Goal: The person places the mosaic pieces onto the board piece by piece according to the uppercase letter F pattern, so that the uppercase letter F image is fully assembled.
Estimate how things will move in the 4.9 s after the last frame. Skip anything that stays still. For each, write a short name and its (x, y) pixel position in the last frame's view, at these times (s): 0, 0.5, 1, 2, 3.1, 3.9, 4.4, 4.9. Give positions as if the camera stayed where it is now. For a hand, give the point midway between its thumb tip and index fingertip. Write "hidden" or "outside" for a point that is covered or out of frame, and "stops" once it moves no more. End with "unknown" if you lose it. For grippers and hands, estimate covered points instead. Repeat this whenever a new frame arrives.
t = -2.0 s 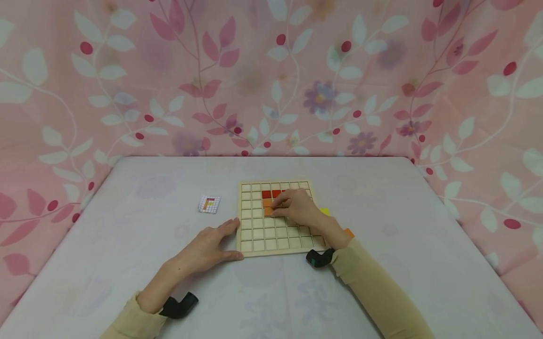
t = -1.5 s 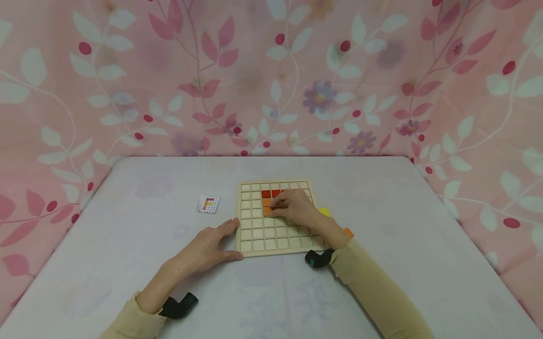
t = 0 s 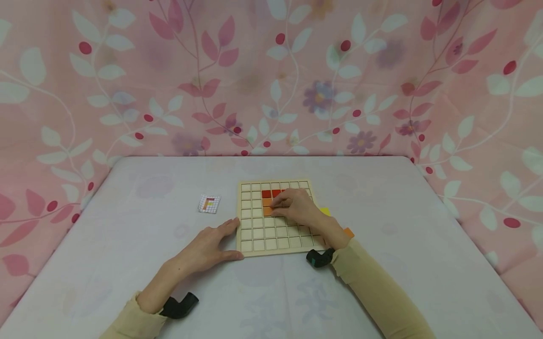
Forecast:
orange square tile: (349, 233) (349, 233) (349, 233) (349, 233) (344, 219) (343, 218) (324, 211) (295, 210)
right hand: (270, 211) (302, 201) (341, 206) (343, 228) (346, 219) (346, 219) (328, 211) (298, 210)

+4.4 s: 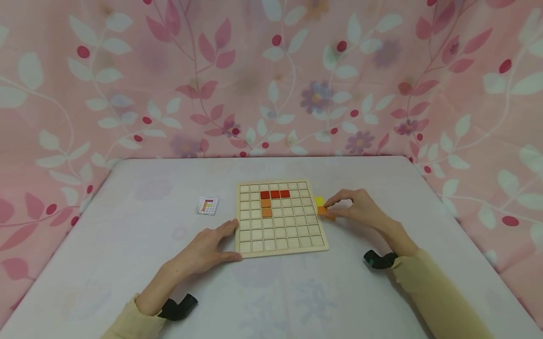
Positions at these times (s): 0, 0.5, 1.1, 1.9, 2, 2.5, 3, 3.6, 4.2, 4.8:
orange square tile: (322, 211) (293, 210) (277, 210) (268, 220) stops
right hand: (326, 211) (296, 211) (279, 210) (268, 221) (268, 222) (268, 223) (268, 223) (268, 223) (272, 218) (318, 203)

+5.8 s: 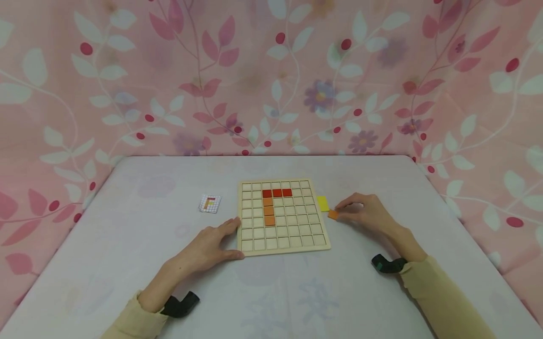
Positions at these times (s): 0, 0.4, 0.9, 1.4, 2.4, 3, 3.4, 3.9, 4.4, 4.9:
orange square tile: (333, 215) (333, 214) (334, 213) (334, 212) (297, 211) (273, 219) (271, 223) (270, 231) stops
right hand: (337, 214) (336, 215) (336, 214) (337, 214) (299, 213) (274, 220) (272, 224) (271, 232) stops

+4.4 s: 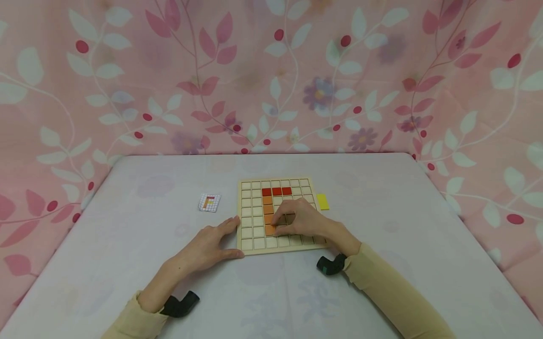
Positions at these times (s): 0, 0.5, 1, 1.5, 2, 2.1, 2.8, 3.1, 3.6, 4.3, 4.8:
yellow square tile: (322, 198) (322, 198) (322, 198) (322, 198) (322, 198) (321, 197) (321, 197) (321, 197) (321, 194) (290, 199) (280, 206)
right hand: (271, 232) (271, 232) (282, 216) (319, 195) (327, 194) (326, 196) (324, 198) (325, 199) (324, 195) (293, 200) (282, 207)

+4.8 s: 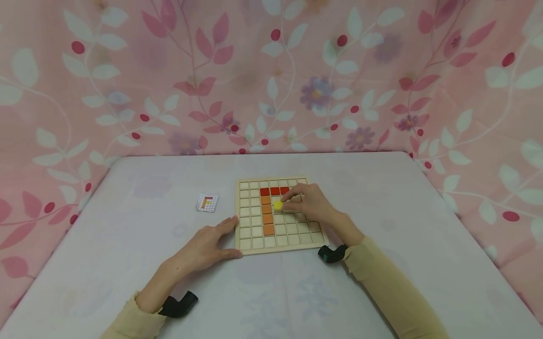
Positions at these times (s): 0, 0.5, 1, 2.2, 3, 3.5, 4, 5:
right hand: (280, 206) (278, 209) (279, 209) (286, 200) (327, 199) (325, 205) (324, 208) (320, 205)

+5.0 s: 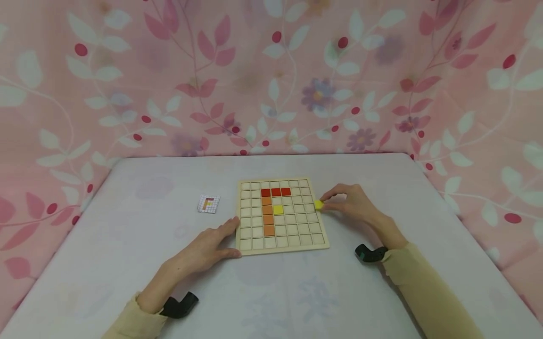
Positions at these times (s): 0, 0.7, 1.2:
yellow square tile: (319, 204) (292, 205) hidden
right hand: (321, 206) (293, 207) unknown

